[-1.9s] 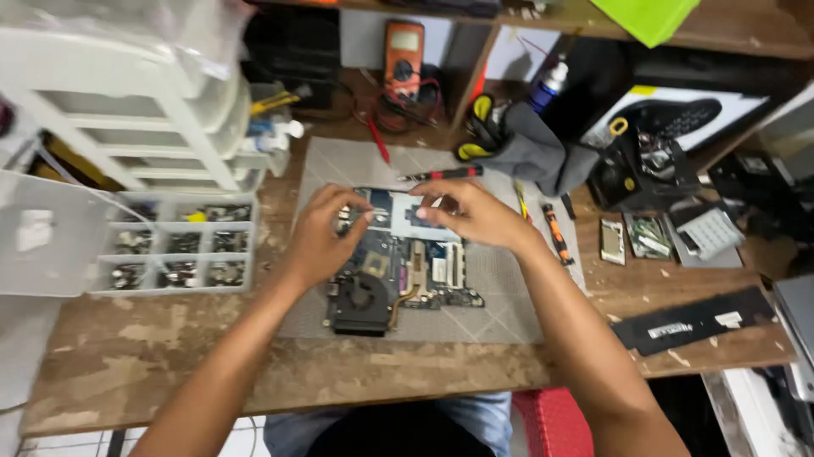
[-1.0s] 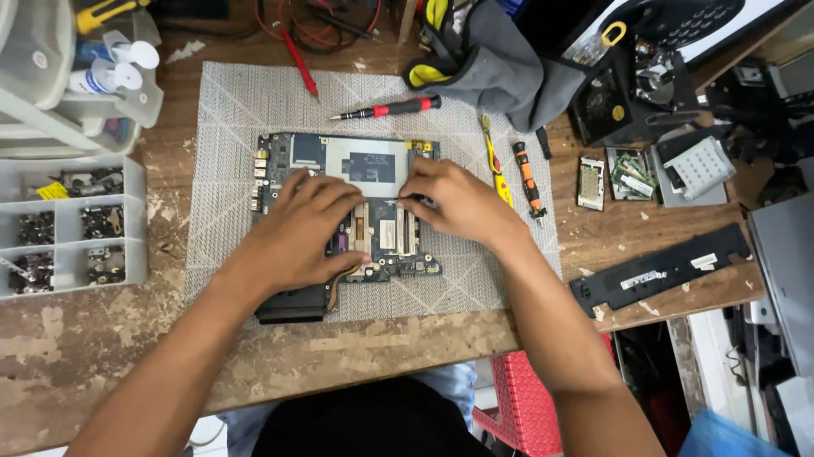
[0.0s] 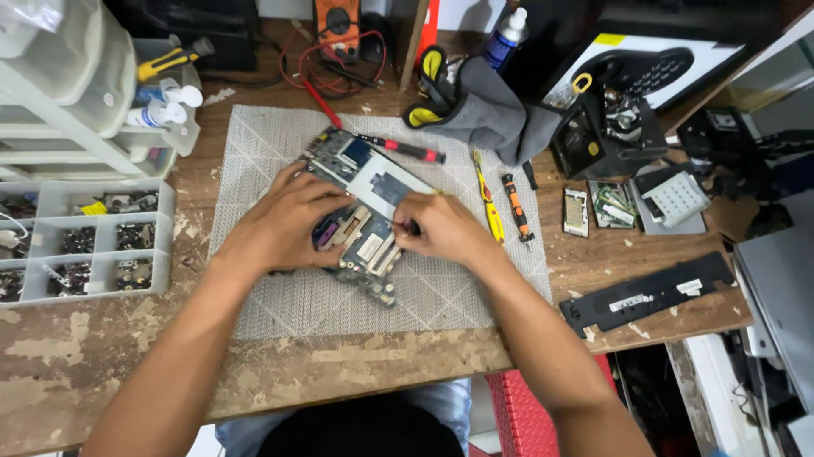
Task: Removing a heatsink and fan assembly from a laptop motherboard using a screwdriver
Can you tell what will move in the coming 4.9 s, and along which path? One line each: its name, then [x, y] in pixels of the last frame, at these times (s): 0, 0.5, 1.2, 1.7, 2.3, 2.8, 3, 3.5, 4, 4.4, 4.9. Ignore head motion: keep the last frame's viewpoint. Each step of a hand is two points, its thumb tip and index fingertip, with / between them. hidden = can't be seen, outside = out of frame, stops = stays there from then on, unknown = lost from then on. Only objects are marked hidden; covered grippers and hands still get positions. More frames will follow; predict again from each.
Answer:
laptop motherboard: [355, 216] [333, 232] [332, 240] [335, 243] [331, 241] [335, 261] [334, 262] [337, 261] [339, 263] [346, 260] [355, 253]
red and black screwdriver: [403, 149] [403, 149] [403, 149] [400, 161] [414, 163] [413, 160] [417, 166] [441, 164] [450, 182] stops
black cooling fan: [258, 199] [258, 199] [258, 199] [297, 194] [302, 197] [314, 206] [311, 201] [309, 194] [309, 210] [304, 205] [309, 202]
left hand: [341, 253]/[348, 202] [310, 255]/[335, 219] [342, 254]/[337, 239] [292, 203]/[286, 178] [294, 210]/[291, 192] [303, 213]/[301, 207] [302, 205]/[300, 202] [303, 209]/[305, 184] [293, 248]/[297, 202] [287, 245]/[283, 191] [301, 235]/[287, 183]
right hand: [395, 235]/[400, 230] [354, 270]/[365, 266] [412, 195]/[406, 165] [408, 195]/[403, 176] [429, 182]/[410, 166] [413, 180]/[404, 169] [410, 182]/[405, 169] [437, 166]/[444, 152] [452, 176]/[451, 173] [444, 179]/[445, 157] [443, 180]/[446, 156]

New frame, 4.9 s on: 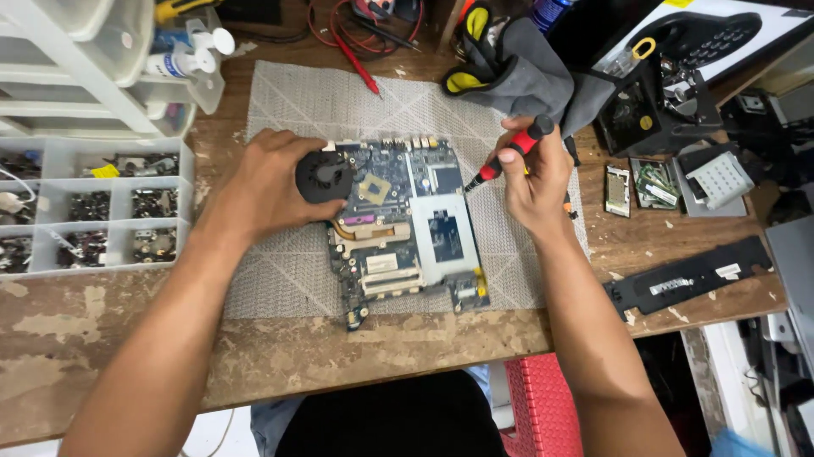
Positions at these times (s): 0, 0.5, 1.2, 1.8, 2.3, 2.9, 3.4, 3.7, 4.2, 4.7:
laptop motherboard: [399, 228] [404, 207] [410, 230] [409, 230] [410, 231] [411, 232] [409, 233] [408, 231] stops
red and black screwdriver: [510, 152] [496, 149] [462, 157] [464, 160] [501, 131] [503, 135] [458, 173] [437, 185] [431, 187] [419, 195]
black cooling fan: [324, 176] [325, 168] [335, 177] [338, 178] [341, 182] [343, 180] [342, 180] [343, 177] [338, 168] [338, 168]
left hand: [336, 209]/[323, 150] [339, 196]/[322, 143] [348, 205]/[338, 158] [347, 211]/[340, 156] [354, 209]/[351, 164] [353, 204]/[345, 154] [355, 200]/[344, 157] [367, 204]/[373, 194] [380, 244]/[384, 219] [380, 243]/[384, 226]
right hand: [508, 148]/[510, 123] [495, 142]/[492, 127] [442, 179]/[473, 114] [443, 177]/[510, 105] [487, 143]/[531, 73] [488, 144]/[530, 75] [435, 192]/[492, 127] [417, 205]/[465, 150] [411, 205]/[450, 153] [402, 213]/[439, 166]

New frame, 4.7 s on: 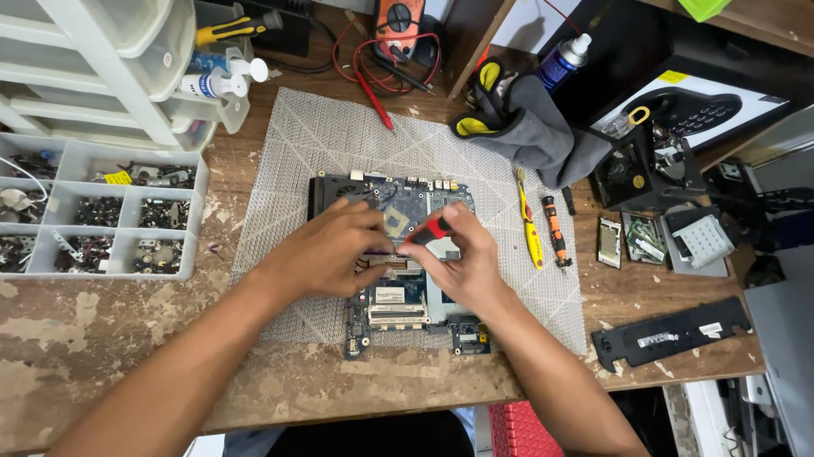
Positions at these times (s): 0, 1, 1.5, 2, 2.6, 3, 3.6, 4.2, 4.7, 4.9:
red and black screwdriver: [427, 231] [424, 231] [432, 225] [435, 216] [434, 221] stops
right hand: [409, 247]/[450, 206] [409, 252]/[431, 211] [413, 243]/[448, 200] [410, 240]/[452, 182] [420, 245]/[450, 190] [415, 247]/[449, 194] [411, 251]/[448, 199] [418, 242]/[448, 186] stops

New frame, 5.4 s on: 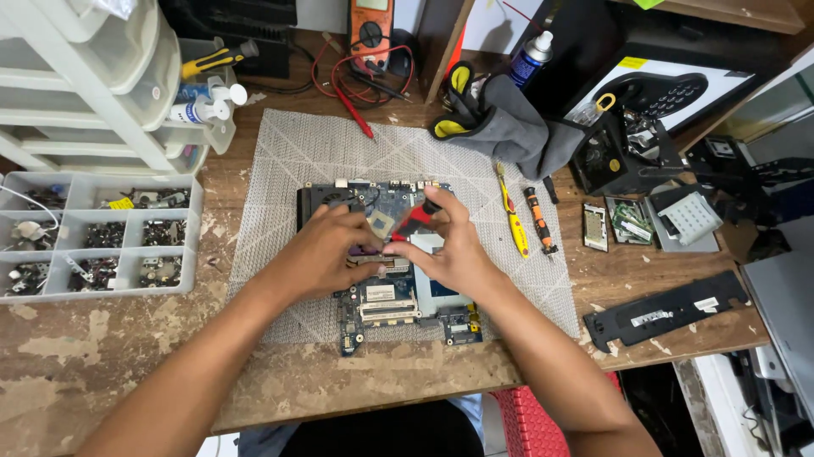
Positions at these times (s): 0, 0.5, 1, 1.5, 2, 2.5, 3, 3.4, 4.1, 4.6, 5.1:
right hand: [394, 245]/[425, 189] [401, 239]/[427, 187] [397, 244]/[420, 191] [402, 243]/[417, 199] [410, 239]/[417, 191] [411, 243]/[420, 193] [402, 241]/[413, 202] [400, 244]/[416, 200] [403, 245]/[417, 198] [401, 248]/[410, 202] [404, 243]/[416, 206]

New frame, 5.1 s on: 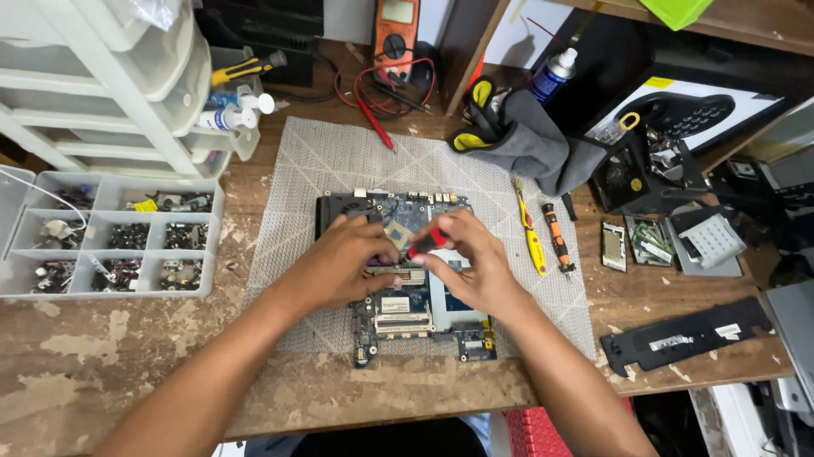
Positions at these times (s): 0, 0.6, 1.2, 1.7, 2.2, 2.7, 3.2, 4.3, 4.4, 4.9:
left hand: [395, 284]/[390, 267] [394, 282]/[390, 268] [394, 282]/[390, 266] [387, 272]/[392, 268] [388, 269]/[393, 269] [392, 269]/[389, 267] [387, 266]/[395, 265] [388, 263]/[400, 260] [390, 274]/[396, 261] [387, 284]/[394, 265]

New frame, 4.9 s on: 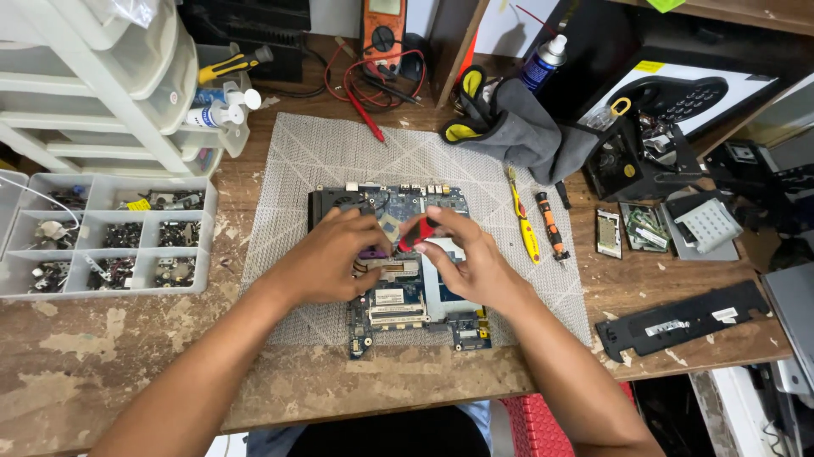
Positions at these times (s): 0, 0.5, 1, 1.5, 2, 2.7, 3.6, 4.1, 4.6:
red and black screwdriver: [418, 231] [420, 230] [416, 233] [418, 231] [420, 225] [416, 232] [418, 229] [434, 218] [441, 211]
right hand: [415, 248]/[421, 210] [418, 247]/[428, 201] [412, 251]/[420, 210] [414, 246]/[424, 207] [418, 243]/[428, 195] [415, 249]/[418, 216] [411, 249]/[424, 201] [434, 231]/[463, 183] [441, 224]/[484, 170]

